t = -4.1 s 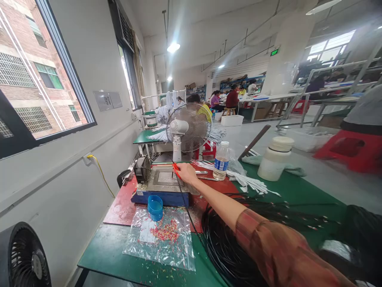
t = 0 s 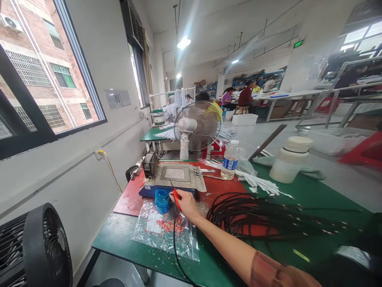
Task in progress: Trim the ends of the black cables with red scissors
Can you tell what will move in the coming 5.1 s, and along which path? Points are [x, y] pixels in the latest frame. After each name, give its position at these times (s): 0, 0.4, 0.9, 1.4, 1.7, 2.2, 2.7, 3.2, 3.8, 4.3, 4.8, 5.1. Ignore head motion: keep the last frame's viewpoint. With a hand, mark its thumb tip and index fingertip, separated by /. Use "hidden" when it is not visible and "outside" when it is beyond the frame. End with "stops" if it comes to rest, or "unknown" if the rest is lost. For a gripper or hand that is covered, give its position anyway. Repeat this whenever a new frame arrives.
red scissors: [177, 198] [202, 197] [194, 235] outside [182, 278] [184, 254] stops
single black cable: [175, 247] [217, 242] hidden hidden hidden hidden hidden hidden hidden hidden hidden hidden
small bunch of black cables: hidden hidden outside outside outside [156, 283] [169, 283] [172, 281] [172, 283] [171, 283] [171, 284] [168, 284]
right hand: [170, 195]/[171, 198] [194, 190]/[192, 196] unknown

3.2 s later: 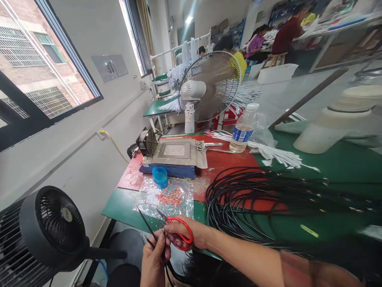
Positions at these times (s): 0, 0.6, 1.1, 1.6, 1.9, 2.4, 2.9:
left hand: [163, 232]/[167, 240] [164, 234]/[168, 245] [164, 235]/[168, 244] [164, 237]/[169, 241] [161, 235]/[164, 233] stops
right hand: [164, 224]/[170, 241] [164, 226]/[172, 241] [165, 226]/[171, 240] [165, 227]/[171, 243] [164, 237]/[172, 241] [163, 224]/[170, 238] [164, 226]/[170, 240]

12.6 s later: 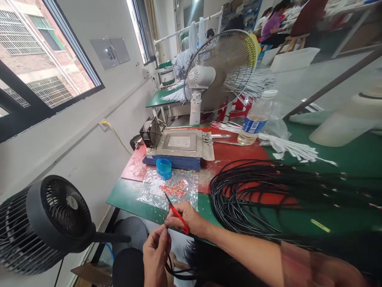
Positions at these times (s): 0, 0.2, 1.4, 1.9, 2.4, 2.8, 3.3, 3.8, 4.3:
small bunch of black cables: [166, 255] [165, 253] [156, 240] [168, 243] stops
right hand: [166, 223]/[170, 224] [165, 222]/[172, 226] [168, 216]/[180, 224] [168, 216]/[175, 227] [169, 215]/[173, 229] [169, 213]/[175, 231] [169, 219]/[176, 234] stops

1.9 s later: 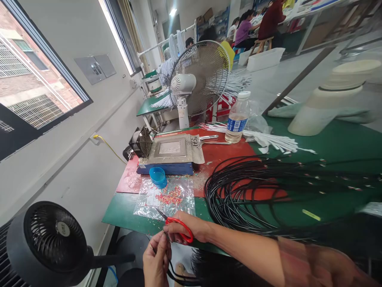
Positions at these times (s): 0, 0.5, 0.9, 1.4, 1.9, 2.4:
left hand: [164, 235]/[166, 233] [165, 235]/[168, 235] [166, 235]/[170, 243] [166, 241]/[171, 244] [163, 237]/[169, 239] [165, 238]/[170, 238]

